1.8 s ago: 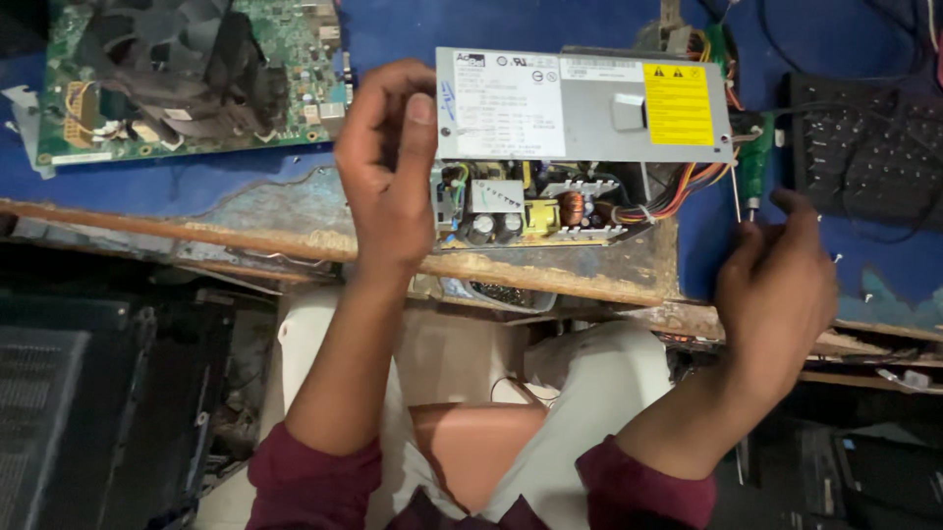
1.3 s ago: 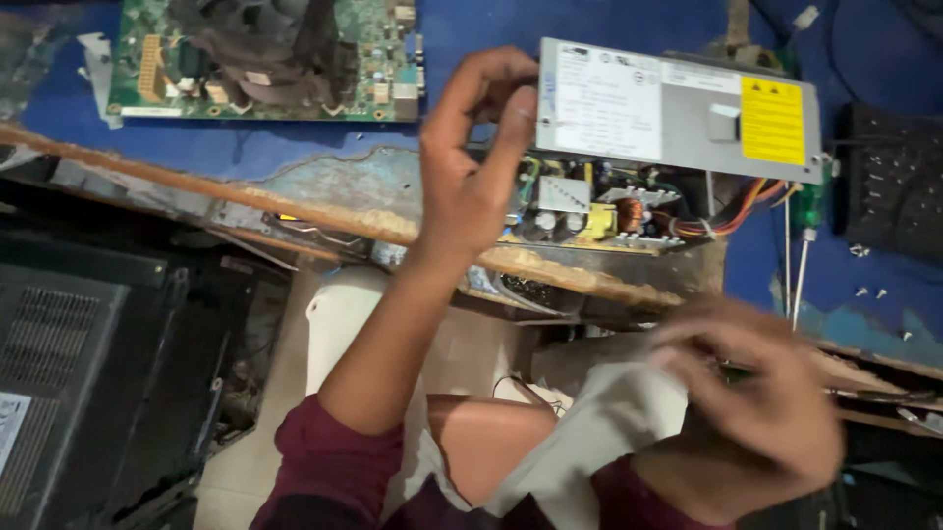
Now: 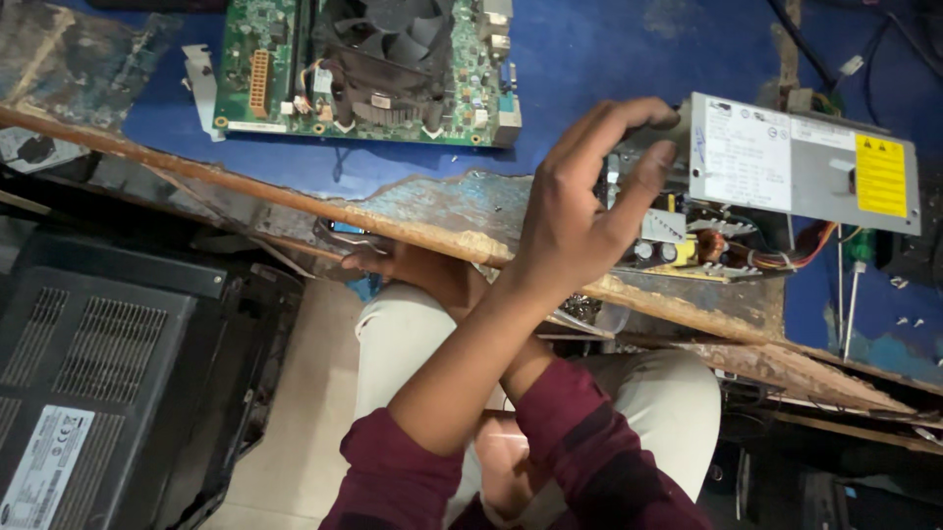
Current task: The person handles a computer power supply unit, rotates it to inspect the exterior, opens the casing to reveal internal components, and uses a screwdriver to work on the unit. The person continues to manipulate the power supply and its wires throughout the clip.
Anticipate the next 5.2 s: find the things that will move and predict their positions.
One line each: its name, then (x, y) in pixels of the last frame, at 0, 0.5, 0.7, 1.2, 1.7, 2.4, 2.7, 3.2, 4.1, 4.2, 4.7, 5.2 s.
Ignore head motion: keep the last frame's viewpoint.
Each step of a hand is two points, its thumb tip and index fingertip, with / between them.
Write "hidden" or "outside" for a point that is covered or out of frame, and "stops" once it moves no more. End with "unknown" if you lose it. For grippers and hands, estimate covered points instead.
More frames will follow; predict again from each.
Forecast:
grey metal power supply unit with wires: (774, 184) (773, 184) (784, 184) (760, 188) (740, 194) (718, 197) (719, 204) (740, 230) (736, 173) (745, 171) (770, 181) (771, 183)
left hand: (665, 157)/(660, 129) (665, 151)/(665, 115) (667, 149)/(667, 114) (648, 161)/(643, 136) (652, 174)/(639, 141) (632, 205)/(638, 131) (642, 208)/(644, 132) (687, 227)/(679, 147) (640, 205)/(649, 118) (651, 198)/(651, 115) (716, 213)/(665, 124) (697, 204)/(662, 132)
right hand: (486, 312)/(485, 297) (490, 323)/(490, 307) (550, 379)/(539, 345) (850, 258)/(850, 262) (781, 253)/(803, 222) (720, 295)/(767, 245) (728, 296)/(768, 255) (722, 288)/(782, 252) (714, 274)/(784, 217) (714, 275)/(786, 207) (752, 262)/(800, 221) (759, 259)/(804, 224)

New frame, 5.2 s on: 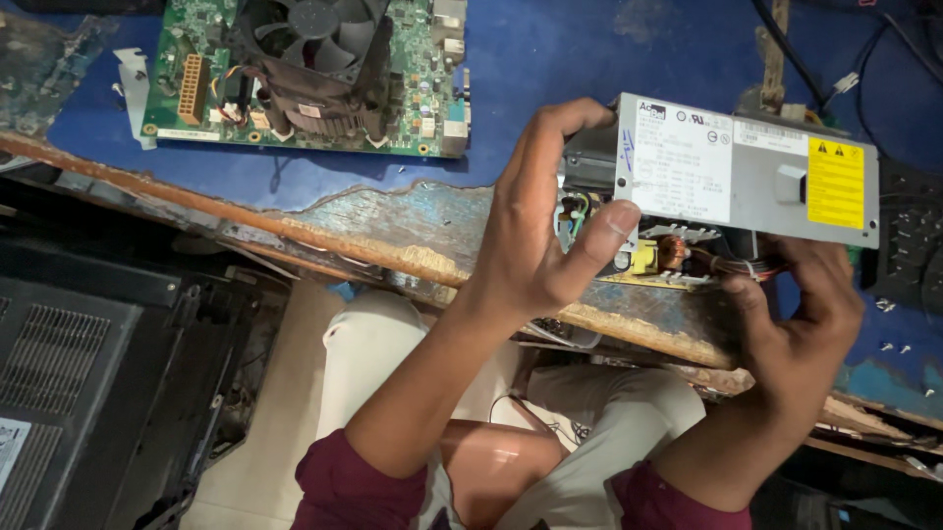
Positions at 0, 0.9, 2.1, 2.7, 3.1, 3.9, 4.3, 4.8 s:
left hand: (622, 217)/(595, 132) (630, 201)/(590, 131) (624, 201)/(590, 113) (619, 199)/(587, 114) (621, 202)/(588, 114) (619, 204)/(584, 109) stops
right hand: (720, 273)/(774, 235) (708, 274)/(761, 233) (632, 326)/(639, 311) (600, 306)/(609, 301) (603, 305)/(611, 302) (436, 326)/(443, 319) (416, 315)/(408, 293) (423, 312)/(431, 297)

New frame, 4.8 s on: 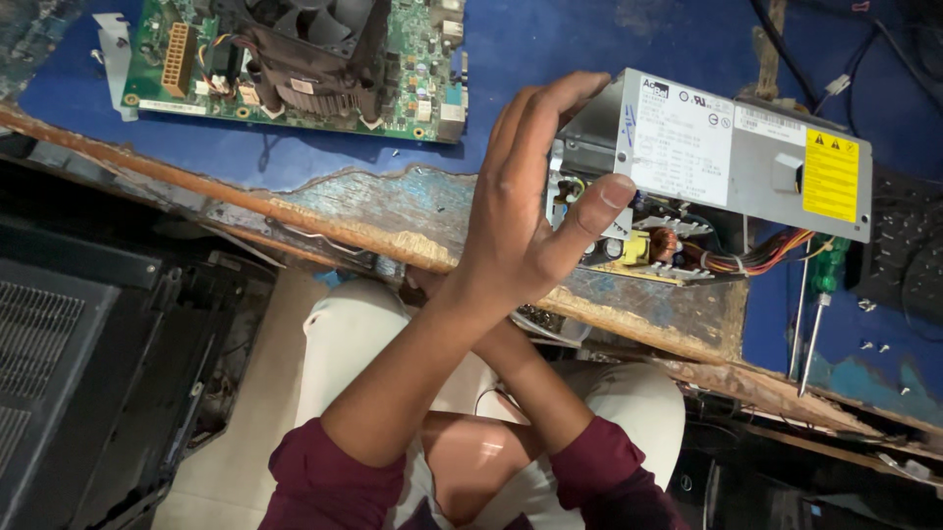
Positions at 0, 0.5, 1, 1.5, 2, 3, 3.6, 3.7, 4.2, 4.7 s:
grey metal power supply unit with wires: (722, 177) (717, 184) (736, 189) (695, 185) (694, 187) (691, 170) (648, 213) (647, 215) (620, 209) (665, 214)
left hand: (628, 194)/(591, 94) (622, 196)/(587, 96) (621, 193)/(611, 110) (609, 195)/(589, 111) (598, 191)/(583, 92) (589, 182)/(570, 80) (515, 180)/(535, 185) (514, 186)/(537, 185) (552, 211)/(534, 172) (622, 206)/(612, 162)
right hand: (416, 302)/(424, 288) (480, 374)/(480, 340) (793, 274)/(840, 266) (751, 251)/(769, 241) (814, 265)/(814, 273) (778, 259)/(776, 233) (813, 268)/(753, 260) (782, 258)/(746, 261) (763, 262)/(768, 275) (751, 268)/(801, 253)

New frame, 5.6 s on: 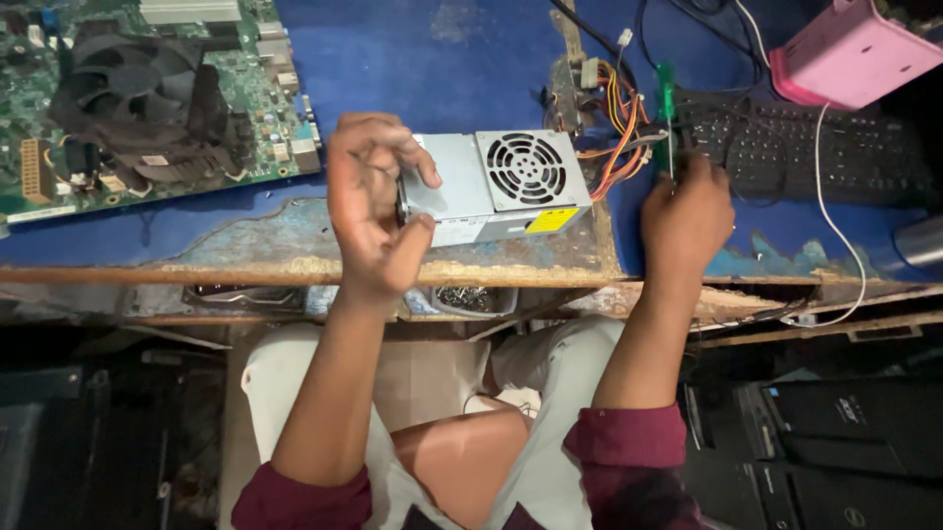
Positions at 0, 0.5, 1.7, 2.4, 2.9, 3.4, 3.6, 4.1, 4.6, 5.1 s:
thick green-handled screwdriver: (663, 159) (663, 159) (756, 154) (674, 106) (666, 118) (649, 141) (653, 139) (659, 149) (646, 145) (615, 168)
long thin green-handled screwdriver: (670, 155) (669, 160) (655, 84) stops
left hand: (418, 217)/(398, 147) (422, 218)/(411, 154) (455, 213)/(467, 185) (494, 220)/(497, 203) (490, 220)/(494, 202) (489, 225)/(494, 203) (489, 225)/(494, 202) (501, 220)/(506, 200) (499, 224)/(507, 206) (499, 215)/(503, 199)
right hand: (666, 176)/(688, 154) (673, 188)/(688, 178) (734, 152)/(760, 160) (694, 89)/(861, 26) (679, 97)/(831, 32) (635, 142)/(769, 74) (639, 142)/(780, 82) (683, 88)/(749, 80) (707, 89)/(677, 100) (701, 64)/(679, 70)

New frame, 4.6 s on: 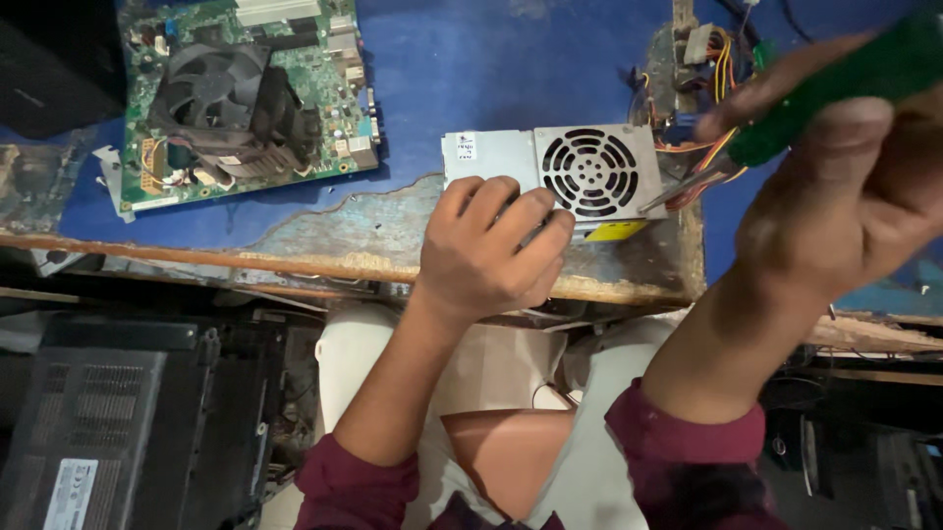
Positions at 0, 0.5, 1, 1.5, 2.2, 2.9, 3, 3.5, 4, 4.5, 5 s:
grey metal power supply unit with wires: (553, 177) (549, 174) (555, 166) (550, 170) (530, 166) (530, 163) stops
thick green-handled screwdriver: (737, 152) (691, 184) (762, 135) (841, 42) (753, 107) (742, 105) (792, 105) (736, 107) (733, 108) (745, 107) (760, 104)
left hand: (552, 234)/(560, 214) (552, 222)/(556, 207) (557, 221)/(571, 197) (651, 186)/(687, 143) (647, 179)/(676, 147) (641, 182)/(669, 154) (636, 192)/(664, 162) (645, 179)/(667, 150) (629, 183)/(673, 138) (629, 181)/(662, 144) (634, 181)/(659, 143)
right hand: (835, 77)/(791, 90) (826, 46)/(795, 53) outside outside (873, 28)/outside (819, 39)/outside (921, 75)/outside (833, 5)/outside (759, 6)/outside outside outside

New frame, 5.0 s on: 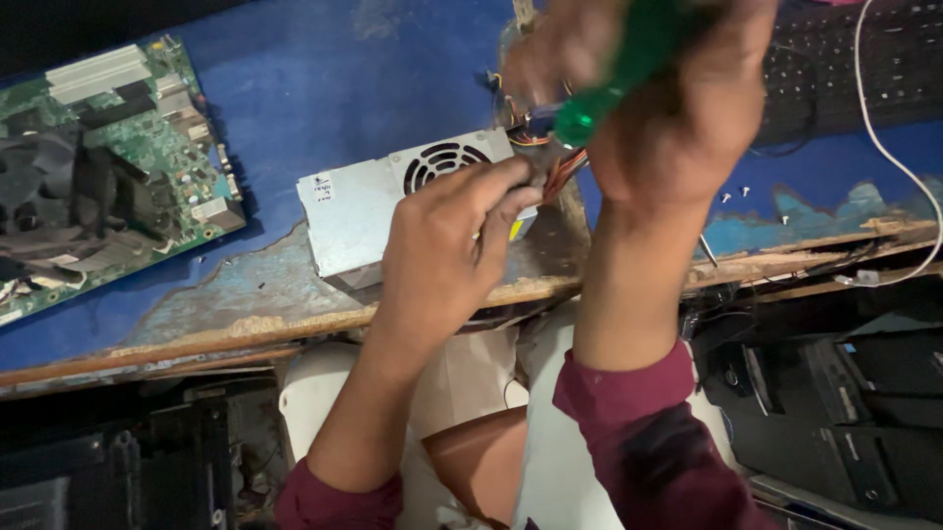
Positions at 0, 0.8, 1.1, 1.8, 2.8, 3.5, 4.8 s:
grey metal power supply unit with wires: (398, 200) (400, 201) (401, 203) (399, 198) (390, 202) (401, 200) (425, 204)
thick green-handled screwdriver: (572, 130) (559, 127) (554, 121) (551, 129) (576, 126) (746, 109) (472, 86)
left hand: (511, 200)/(523, 160) (505, 203)/(531, 155) (509, 200)/(527, 159) (507, 193)/(529, 155) (479, 245)/(514, 171) (528, 217)/(538, 173) (389, 168)/(398, 125)
right hand: (675, 15)/outside (603, 21)/outside (664, 13)/outside (615, 62)/outside (674, 43)/(730, 4) (923, 95)/(842, 46) (551, 13)/(576, 4)

